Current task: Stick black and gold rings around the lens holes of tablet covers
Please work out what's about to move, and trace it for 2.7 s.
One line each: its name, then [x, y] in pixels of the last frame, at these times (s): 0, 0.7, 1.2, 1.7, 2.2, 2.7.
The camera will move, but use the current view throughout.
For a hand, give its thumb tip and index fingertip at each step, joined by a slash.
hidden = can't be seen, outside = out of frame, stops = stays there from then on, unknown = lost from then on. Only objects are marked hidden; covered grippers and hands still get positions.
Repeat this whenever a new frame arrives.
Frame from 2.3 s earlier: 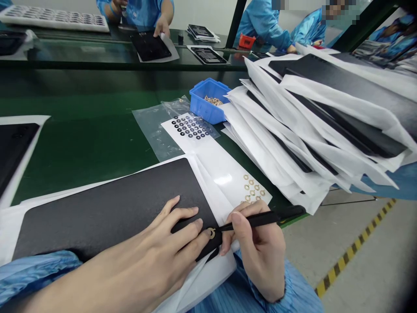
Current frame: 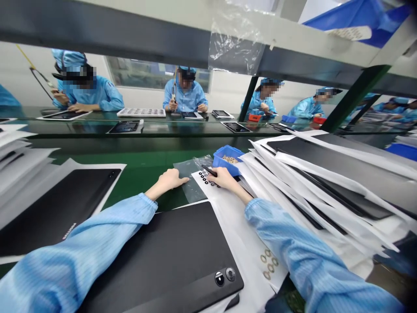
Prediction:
black tweezers: [210, 170] [214, 174] [213, 176] [230, 201] [244, 256] [236, 261]
small black ring: hidden hidden hidden [222, 219] [231, 275] hidden
clear plastic bag: [192, 174] [198, 165] [198, 164] [196, 172] [196, 177] [196, 177]
left hand: [188, 178]/[180, 180] [209, 173]/[209, 175] [209, 173]/[209, 175] [197, 180]/[188, 172] [212, 275]/[219, 279] [209, 271]/[226, 272]
right hand: [208, 178]/[213, 180] [211, 176]/[212, 179] [210, 180]/[213, 185] [223, 214]/[226, 219] [236, 273]/[242, 281] [234, 273]/[250, 278]

